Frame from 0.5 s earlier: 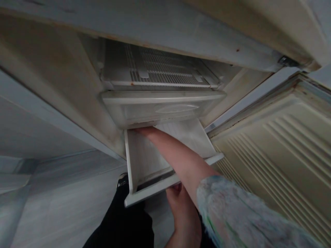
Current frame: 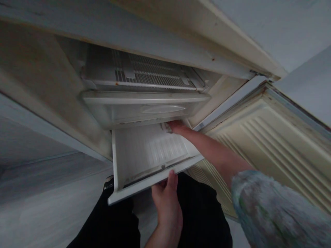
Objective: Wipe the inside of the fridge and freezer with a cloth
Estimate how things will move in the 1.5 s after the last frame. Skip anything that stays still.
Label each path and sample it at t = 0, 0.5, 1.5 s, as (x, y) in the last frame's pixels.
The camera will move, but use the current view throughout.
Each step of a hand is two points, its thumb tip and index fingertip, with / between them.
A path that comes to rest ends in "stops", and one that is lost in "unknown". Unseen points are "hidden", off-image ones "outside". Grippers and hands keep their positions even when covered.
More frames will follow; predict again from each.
white cloth: (166, 127) (156, 132) (131, 142)
left hand: (171, 172)/(165, 168) (174, 171)/(170, 168) (177, 166)/(171, 165)
right hand: (171, 127)/(167, 125) (152, 128)/(152, 122) (128, 143)/(126, 140)

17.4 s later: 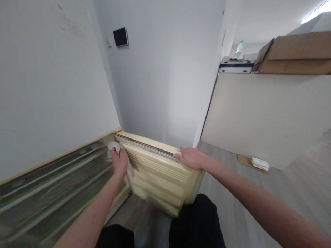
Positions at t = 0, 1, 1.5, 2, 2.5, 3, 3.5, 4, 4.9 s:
white cloth: (113, 147) (169, 181) (143, 170) (124, 169) (127, 175) (158, 189) (161, 192) (148, 186) (174, 198)
cream ribbed freezer door: (158, 172) (153, 169) (156, 169) (156, 170) (154, 169) stops
left hand: (123, 150)/(121, 148) (178, 188)/(180, 184) (161, 177)/(162, 174) (136, 167)/(136, 165) (136, 170)/(137, 173) (161, 185)/(161, 183) (174, 193)/(171, 187) (166, 187)/(162, 179) (179, 197)/(176, 192)

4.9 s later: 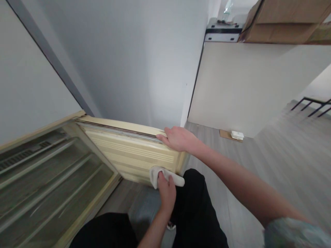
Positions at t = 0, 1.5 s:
white cloth: (162, 176) (129, 175)
left hand: (167, 174)/(164, 170) (140, 171)/(142, 173)

